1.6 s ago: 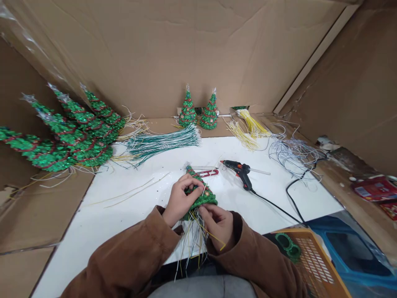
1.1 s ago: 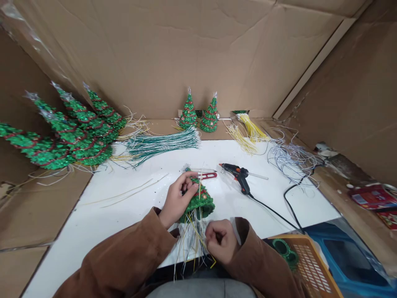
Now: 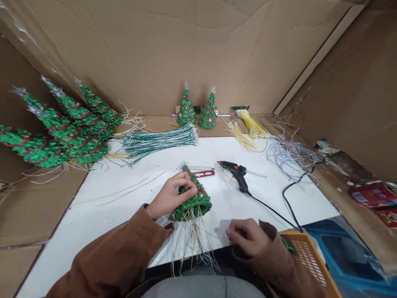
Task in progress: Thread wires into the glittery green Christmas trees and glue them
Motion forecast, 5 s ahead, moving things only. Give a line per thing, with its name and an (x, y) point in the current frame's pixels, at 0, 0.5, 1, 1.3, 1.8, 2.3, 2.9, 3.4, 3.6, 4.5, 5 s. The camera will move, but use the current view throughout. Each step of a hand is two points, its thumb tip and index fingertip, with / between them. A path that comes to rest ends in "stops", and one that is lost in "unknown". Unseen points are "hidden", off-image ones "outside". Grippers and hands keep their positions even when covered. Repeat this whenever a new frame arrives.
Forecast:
glittery green Christmas tree: (192, 196) (191, 204) (190, 204) (191, 203) (190, 204) (189, 205) (189, 206) (189, 206) (188, 205) (194, 198) (196, 197)
black and orange glue gun: (236, 171) (236, 172) (241, 179) (243, 207) (234, 209) (232, 211) (232, 214) (232, 201) (232, 196) (241, 181) (244, 175)
left hand: (198, 190)/(197, 196) (204, 199)/(202, 204) (203, 198)/(200, 205) (201, 195)/(200, 202) (200, 195)/(198, 202) (200, 196)/(198, 202) (200, 195)/(197, 203) (194, 188)/(200, 192) (189, 185)/(198, 188) (205, 218)/(203, 200) (205, 218)/(198, 195)
right hand: (227, 230)/(233, 242) (232, 183)/(238, 177) (235, 186)/(234, 186) (238, 218)/(241, 217) (229, 217)/(244, 221) (226, 220)/(243, 223) (226, 221)/(244, 227) (226, 208)/(233, 209) (227, 203)/(229, 206) unknown

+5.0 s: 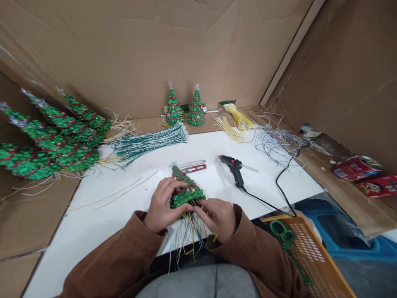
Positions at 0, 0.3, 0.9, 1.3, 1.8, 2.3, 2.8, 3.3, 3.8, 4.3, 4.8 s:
left hand: (194, 206)/(188, 187) (190, 200)/(189, 190) (189, 199)/(190, 189) (190, 197)/(191, 187) stops
right hand: (196, 207)/(196, 207) (192, 204)/(194, 213) (192, 204)/(197, 218) stops

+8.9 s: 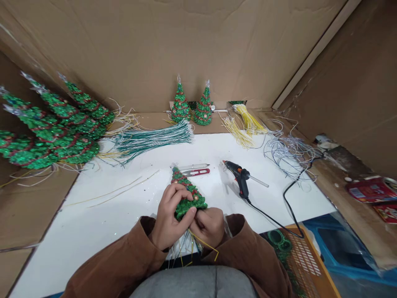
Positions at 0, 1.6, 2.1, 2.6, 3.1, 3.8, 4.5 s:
glittery green Christmas tree: (188, 195) (187, 213) (189, 212) (191, 204) (190, 205) (192, 207) (182, 214)
thin yellow and white wire: (127, 191) (127, 191) (127, 191) (127, 191) (127, 191) (113, 198) (188, 182)
left hand: (191, 205)/(192, 202) (165, 240)/(169, 232) (169, 242)/(173, 235) (172, 229)/(178, 227) (169, 204)/(169, 214) (149, 173)/(147, 177) (161, 138)/(143, 134)
right hand: (192, 215)/(200, 231) (202, 239)/(209, 219) (207, 238)/(215, 223) (207, 228)/(212, 207) (206, 216)/(208, 200) (223, 211)/(221, 198) (188, 214)/(186, 216)

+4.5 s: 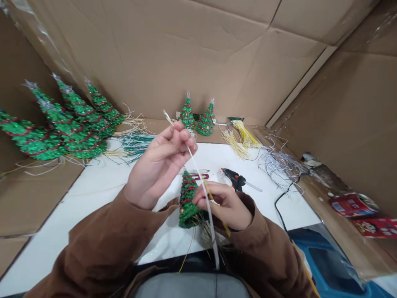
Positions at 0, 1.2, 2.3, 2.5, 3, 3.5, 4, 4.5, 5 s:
thin yellow and white wire: (198, 174) (176, 158) (176, 167) (174, 177) (194, 196) (203, 231) (203, 221) (199, 220) (201, 218)
left hand: (186, 135)/(179, 130) (180, 136)/(178, 135) (183, 148)/(181, 151) (180, 152)/(176, 156) (191, 189)/(196, 190) (199, 199)/(200, 199) (200, 195)/(199, 201) (202, 197)/(199, 203) (204, 196)/(200, 203)
right hand: (197, 200)/(194, 203) (190, 191)/(194, 189) (188, 203)/(190, 199) (201, 193)/(199, 188) (203, 220)/(202, 221) (206, 219)/(205, 226) (207, 226)/(207, 234) stops

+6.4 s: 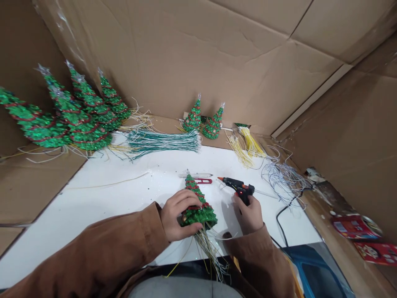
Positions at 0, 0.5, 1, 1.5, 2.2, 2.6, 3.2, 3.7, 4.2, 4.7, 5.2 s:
black and orange glue gun: (240, 188) (250, 215) (238, 215) (237, 216) (238, 217) (237, 216) (242, 186) (247, 189) stops
left hand: (203, 227)/(204, 207) (202, 226)/(204, 205) (202, 226)/(205, 206) (201, 227)/(205, 206) (202, 226)/(204, 206) (201, 226)/(204, 206) (202, 225)/(203, 204) (200, 220)/(204, 201) (205, 221)/(205, 203) (205, 219)/(208, 208) (202, 219)/(206, 208)
right hand: (235, 194)/(235, 196) (235, 217)/(240, 219) (233, 213)/(237, 220) (237, 214)/(238, 220) (237, 215)/(240, 222) (237, 214)/(239, 221) (236, 193)/(238, 192) (218, 231)/(215, 235) (209, 223)/(205, 230) (205, 225)/(202, 237) (203, 224)/(201, 239)

